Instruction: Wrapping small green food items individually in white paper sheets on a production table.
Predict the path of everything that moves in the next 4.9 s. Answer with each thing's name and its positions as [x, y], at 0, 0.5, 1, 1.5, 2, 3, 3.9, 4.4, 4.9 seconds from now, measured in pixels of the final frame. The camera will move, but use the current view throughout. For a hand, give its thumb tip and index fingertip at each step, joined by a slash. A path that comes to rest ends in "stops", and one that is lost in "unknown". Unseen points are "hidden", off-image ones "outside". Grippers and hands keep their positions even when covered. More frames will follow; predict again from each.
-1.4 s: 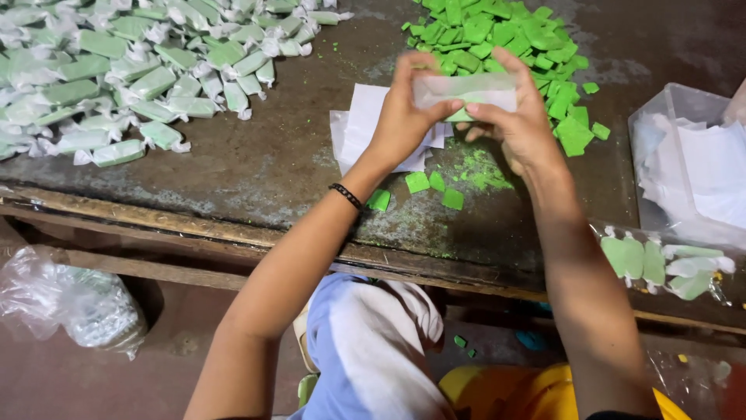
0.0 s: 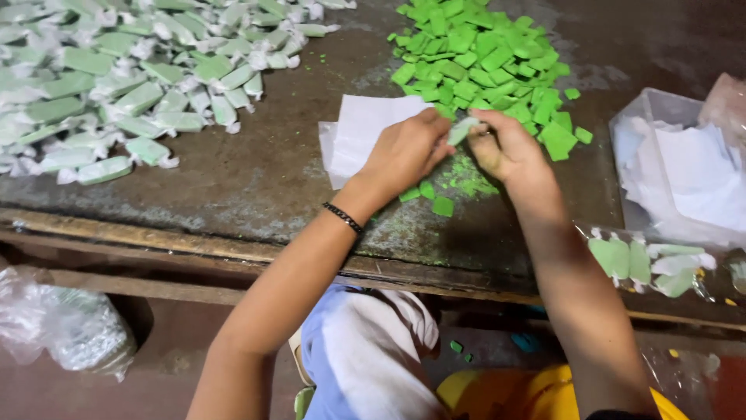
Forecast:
white paper wrapper: [371, 126] [371, 126] [361, 130] [338, 107] [399, 84] [422, 116] [424, 116] [428, 113] [437, 110]
green candy piece: hidden hidden [485, 106] [452, 106] [428, 117] [426, 111] [428, 110] [431, 111] [437, 112]
left hand: [452, 150]/[438, 145] [352, 44]/[348, 37] [350, 105]/[327, 87] [331, 89]/[333, 89] [422, 107]/[406, 80] [419, 101]/[415, 102] [426, 105]/[419, 74] [427, 98]/[417, 90] [428, 117]/[418, 109]
right hand: [469, 112]/[477, 116] [547, 92]/[554, 83] [498, 106]/[496, 96] [465, 108]/[470, 95] [435, 118]/[444, 92] [439, 113]/[466, 59] [436, 109]/[456, 87] [438, 111]/[449, 108] [449, 118]/[449, 98]

